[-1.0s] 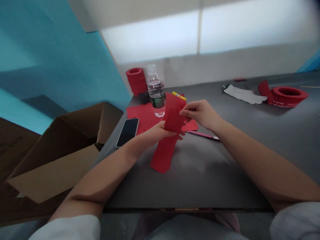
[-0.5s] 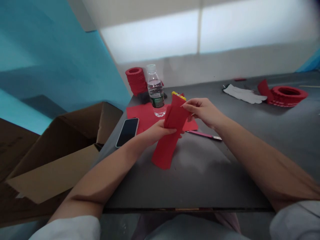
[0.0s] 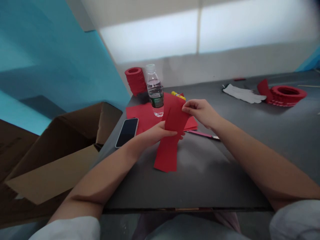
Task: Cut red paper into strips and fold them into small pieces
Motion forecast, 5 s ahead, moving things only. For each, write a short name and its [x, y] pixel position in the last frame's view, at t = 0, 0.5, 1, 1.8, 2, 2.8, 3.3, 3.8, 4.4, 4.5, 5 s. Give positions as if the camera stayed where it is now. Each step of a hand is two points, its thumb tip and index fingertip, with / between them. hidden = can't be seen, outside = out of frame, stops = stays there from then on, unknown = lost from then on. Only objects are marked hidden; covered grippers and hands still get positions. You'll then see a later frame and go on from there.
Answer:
left hand: [179, 133]/[182, 128] [179, 136]/[183, 130] [178, 135]/[182, 129] [179, 132]/[179, 126] [178, 131]/[177, 125] [176, 126]/[170, 111] [177, 127]/[175, 113] [173, 124]/[173, 122] [173, 123]/[175, 122] [173, 123]/[175, 122] [173, 124]/[171, 119]
right hand: [181, 109]/[182, 111] [181, 109]/[184, 112] [181, 111]/[180, 106] [182, 111]/[182, 107] [183, 108]/[182, 106] [184, 107]/[190, 110] [185, 107]/[189, 109] [186, 108]/[185, 103] [186, 108]/[178, 101] [186, 109]/[178, 100] [186, 108]/[184, 110]

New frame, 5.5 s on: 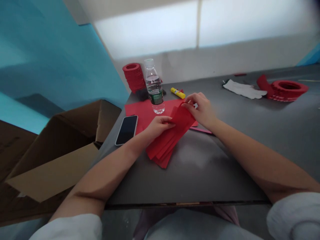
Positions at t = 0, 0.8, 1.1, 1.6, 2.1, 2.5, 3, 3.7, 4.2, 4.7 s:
bunch of red paper strips: [171, 135] [177, 139] [175, 142] [179, 143] [180, 143] [180, 143] [182, 142] [180, 138] stops
pink craft knife: [202, 130] [208, 133] [224, 146] [210, 172] [211, 171] [212, 172] [216, 171] [220, 172] [218, 171] [218, 170]
left hand: [176, 125]/[176, 123] [172, 124]/[166, 110] [174, 133]/[176, 119] [176, 152]/[182, 134] [176, 152]/[181, 132] [176, 152]/[181, 132] [180, 156]/[183, 136] [186, 161]/[187, 143] [185, 162]/[189, 145] [185, 156]/[189, 145]
right hand: [185, 102]/[185, 102] [219, 136]/[219, 137] [226, 148]/[228, 148] [224, 177]/[215, 172] [230, 179]/[214, 172] [232, 181]/[216, 173] [233, 181]/[219, 171] [236, 185]/[222, 169] stops

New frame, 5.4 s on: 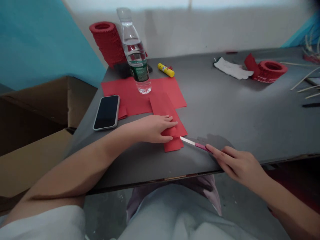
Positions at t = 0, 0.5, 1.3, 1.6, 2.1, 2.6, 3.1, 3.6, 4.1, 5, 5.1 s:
bunch of red paper strips: [168, 120] [168, 120] [168, 121] [168, 120] [167, 118] [168, 119] [164, 121] [161, 125] [160, 126] [158, 131] [159, 130]
pink craft knife: [205, 148] [205, 148] [205, 148] [203, 148] [199, 143] [206, 150] stops
left hand: [173, 138]/[178, 125] [172, 137]/[178, 125] [173, 137]/[177, 126] [176, 143]/[177, 127] [178, 143]/[177, 126] [181, 146]/[179, 133] [177, 144]/[173, 128] [180, 145]/[173, 136] [174, 139]/[170, 130] [168, 127]/[165, 119] [168, 126]/[165, 119]
right hand: [219, 158]/[208, 146] [219, 158]/[208, 146] [218, 158]/[208, 146] [216, 157]/[204, 145] [208, 153]/[200, 141] [215, 160]/[206, 147] [214, 159]/[204, 147] [214, 159]/[204, 147] [214, 158]/[204, 147] [216, 160]/[206, 147] [217, 159]/[207, 147]

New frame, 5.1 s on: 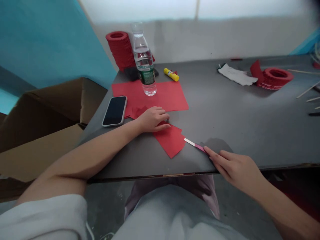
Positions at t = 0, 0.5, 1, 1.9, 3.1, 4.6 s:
bunch of red paper strips: [161, 130] [159, 134] [165, 134] [168, 131] [174, 136] [174, 137]
pink craft knife: [206, 151] [205, 150] [208, 154] [210, 152] [210, 152] [199, 139]
left hand: [170, 126]/[167, 120] [163, 125]/[160, 122] [171, 142]/[167, 123] [180, 146]/[172, 123] [181, 157]/[180, 129] [181, 158]/[180, 130]
right hand: [214, 160]/[205, 148] [214, 159]/[205, 147] [218, 163]/[208, 150] [221, 160]/[206, 149] [218, 158]/[204, 149] [205, 144]/[194, 135]

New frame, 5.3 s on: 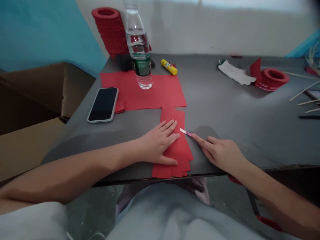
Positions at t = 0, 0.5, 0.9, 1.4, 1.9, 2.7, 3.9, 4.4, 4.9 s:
bunch of red paper strips: [173, 143] [174, 145] [173, 147] [173, 148] [174, 148] [174, 147] [174, 146] [179, 140] [182, 138]
pink craft knife: [197, 139] [196, 136] [197, 137] [196, 135] [195, 130] [192, 123] [192, 116] [209, 114] [212, 119]
left hand: [177, 166]/[179, 134] [178, 166]/[180, 137] [178, 148]/[176, 136] [178, 148]/[175, 137] [178, 148]/[175, 136] [178, 148]/[176, 137] [174, 147]/[176, 123] [181, 134]/[177, 116] [185, 121]/[179, 117]
right hand: [203, 145]/[193, 135] [202, 143]/[191, 132] [204, 145]/[193, 134] [203, 143]/[193, 133] [201, 137]/[192, 128] [198, 130]/[190, 121] [197, 123]/[189, 115] [214, 120]/[211, 113] [184, 126]/[183, 115]

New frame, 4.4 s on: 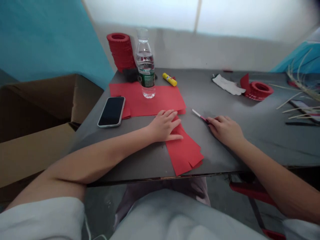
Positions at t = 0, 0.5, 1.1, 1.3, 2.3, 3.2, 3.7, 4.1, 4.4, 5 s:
bunch of red paper strips: [180, 143] [183, 141] [181, 142] [177, 137] [174, 146] [156, 108] [154, 111] [154, 112] [157, 111] [159, 111]
left hand: [182, 138]/[178, 122] [185, 127]/[179, 123] [187, 127]/[180, 125] [187, 126]/[181, 124] [182, 118]/[178, 120] [140, 103]/[144, 106] [136, 112]/[139, 109] [133, 115]/[136, 109] [138, 113]/[141, 109] [137, 110]/[142, 112]
right hand: [210, 125]/[208, 119] [185, 130]/[183, 121] [184, 131]/[184, 119] [181, 134]/[185, 119] [173, 140]/[179, 116] [173, 106]/[162, 101] [171, 109]/[171, 112] [177, 116]/[182, 113] [180, 117]/[180, 114] [184, 116]/[185, 117]

